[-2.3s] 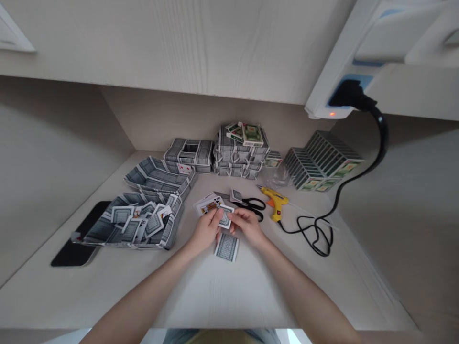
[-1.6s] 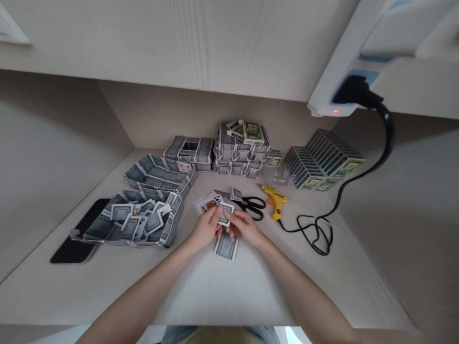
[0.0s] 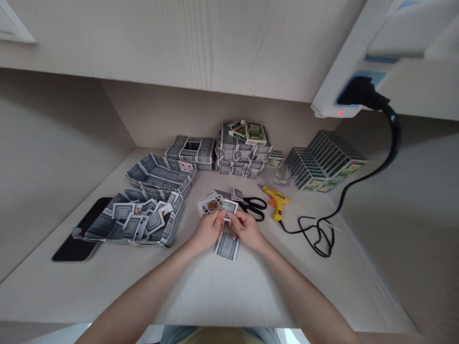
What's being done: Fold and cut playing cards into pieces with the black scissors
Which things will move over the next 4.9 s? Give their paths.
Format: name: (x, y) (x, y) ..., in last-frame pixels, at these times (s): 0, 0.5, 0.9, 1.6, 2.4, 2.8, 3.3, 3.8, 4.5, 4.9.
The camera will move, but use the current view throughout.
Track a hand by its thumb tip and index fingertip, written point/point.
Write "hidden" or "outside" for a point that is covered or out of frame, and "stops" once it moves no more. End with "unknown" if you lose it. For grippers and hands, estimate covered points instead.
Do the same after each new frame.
folded playing card with red face: (229, 209) (231, 209) (226, 215) (224, 220) (227, 214) (231, 208) (231, 209) (230, 209) (227, 214) (225, 217)
right hand: (228, 215)/(231, 226) (231, 213)/(233, 226) (227, 219)/(231, 231) (224, 224)/(229, 236) (228, 218)/(230, 231) (232, 213)/(233, 225) (232, 212)/(234, 225) (232, 213)/(234, 227) (229, 218)/(232, 231) (229, 220)/(232, 233)

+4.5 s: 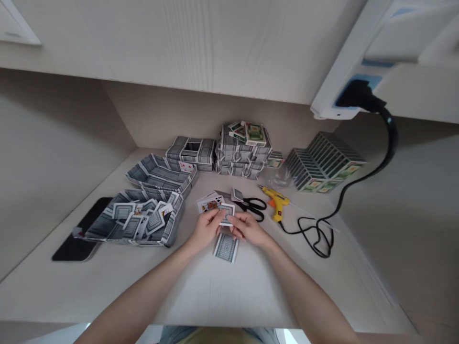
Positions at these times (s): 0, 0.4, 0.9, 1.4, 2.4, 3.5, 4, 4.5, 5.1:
folded playing card with red face: (227, 214) (225, 217) (239, 195) (240, 182) stops
folded gray-backed playing card: hidden hidden (216, 205) (217, 206) (229, 219) (230, 217) stops
left hand: (226, 213)/(221, 225) (225, 212)/(222, 226) (220, 210)/(219, 202) (216, 215)/(219, 200) (232, 229)/(234, 211) (232, 231)/(232, 208) (231, 231)/(230, 205) (233, 234)/(232, 209) (233, 232)/(232, 209)
right hand: (229, 218)/(232, 231) (229, 220)/(231, 233) (247, 199)/(234, 209) (234, 209)/(229, 213) (227, 225)/(224, 213) (231, 217)/(226, 216) stops

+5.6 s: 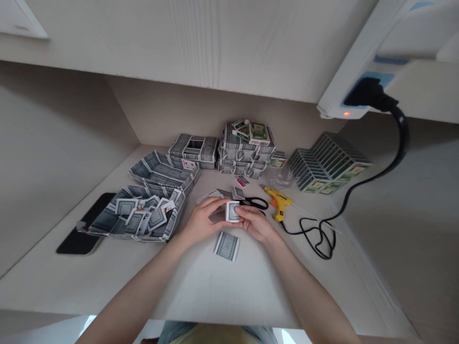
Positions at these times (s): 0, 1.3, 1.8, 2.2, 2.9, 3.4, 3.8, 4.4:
folded gray-backed playing card: (232, 211) (232, 212) (232, 214) (232, 213) (232, 214) (231, 215) (230, 217) (231, 223)
left hand: (230, 222)/(230, 202) (228, 223)/(229, 203) (227, 224)/(230, 205) (228, 224)/(230, 205) (228, 227)/(231, 206) (228, 227)/(231, 206) (228, 215)/(223, 221) (230, 219)/(228, 227)
right hand: (237, 211)/(231, 209) (234, 211)/(234, 211) (233, 212)/(234, 213) (234, 211)/(233, 211) (238, 212)/(234, 211) (235, 212)/(235, 214) (234, 214)/(235, 217) (237, 216)/(239, 229)

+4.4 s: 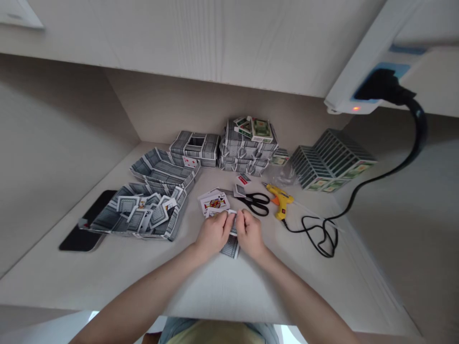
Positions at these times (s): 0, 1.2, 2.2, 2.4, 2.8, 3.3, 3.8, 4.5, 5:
folded gray-backed playing card: (232, 221) (234, 215) (230, 209) (228, 211) (222, 219) (225, 216) (226, 200) (229, 194) (229, 194)
queen playing card: hidden hidden hidden hidden hidden hidden (213, 218) (218, 223) (230, 197)
left hand: (232, 217)/(230, 225) (228, 210)/(229, 221) (221, 203)/(224, 214) (221, 203)/(226, 204) (234, 217)/(230, 215) (227, 206)/(226, 210) (205, 191)/(213, 192) (214, 197)/(221, 200) (218, 206)/(218, 190)
right hand: (238, 214)/(241, 227) (238, 208)/(233, 226) (234, 211)/(234, 226) (231, 216)/(232, 229) (228, 222)/(226, 231) (218, 231)/(228, 242) (245, 202)/(236, 201) (222, 217)/(227, 221) (242, 201)/(242, 207)

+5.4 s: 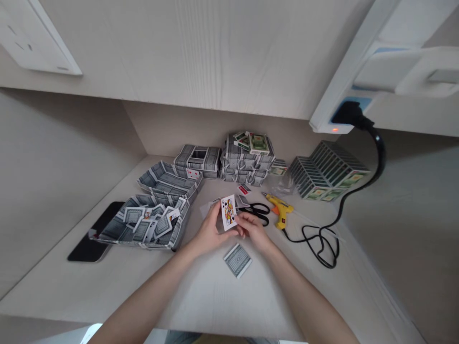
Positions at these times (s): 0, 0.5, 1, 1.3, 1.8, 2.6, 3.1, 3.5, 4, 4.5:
queen playing card: (229, 212) (224, 214) (230, 215) (231, 217) (230, 219) (230, 220) (230, 221) (230, 221) (229, 233) (230, 222)
left hand: (236, 233)/(225, 199) (232, 226)/(224, 207) (228, 214)/(230, 209) (228, 215)/(230, 208) (228, 214)/(228, 214) (228, 214)/(228, 217) (228, 214)/(228, 218) (228, 215)/(228, 219) (232, 221)/(230, 221) (229, 219)/(229, 218)
right hand: (236, 217)/(238, 225) (231, 231)/(231, 210) (235, 219)/(234, 210) (236, 217)/(233, 212) (236, 218)/(233, 216) (235, 219)/(234, 219) (235, 219)/(233, 220) (235, 219)/(234, 221) (231, 228)/(233, 233) (233, 223)/(235, 224)

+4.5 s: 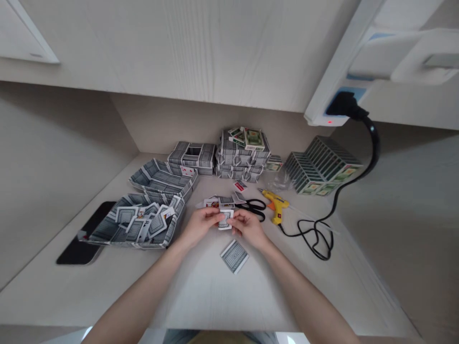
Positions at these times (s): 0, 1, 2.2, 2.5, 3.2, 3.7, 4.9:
queen playing card: (226, 220) (226, 224) (224, 224) (223, 226) (223, 228) (224, 229) (222, 226)
left hand: (225, 216)/(226, 215) (228, 221)/(225, 219) (224, 215)/(223, 220) (222, 214)/(222, 226) (222, 215)/(221, 225) (224, 216)/(222, 228) (224, 216)/(219, 223)
right hand: (229, 221)/(231, 221) (229, 218)/(232, 228) (228, 218)/(228, 229) (227, 220)/(227, 231) (226, 221)/(226, 233) (224, 223)/(223, 235) (226, 221)/(220, 220)

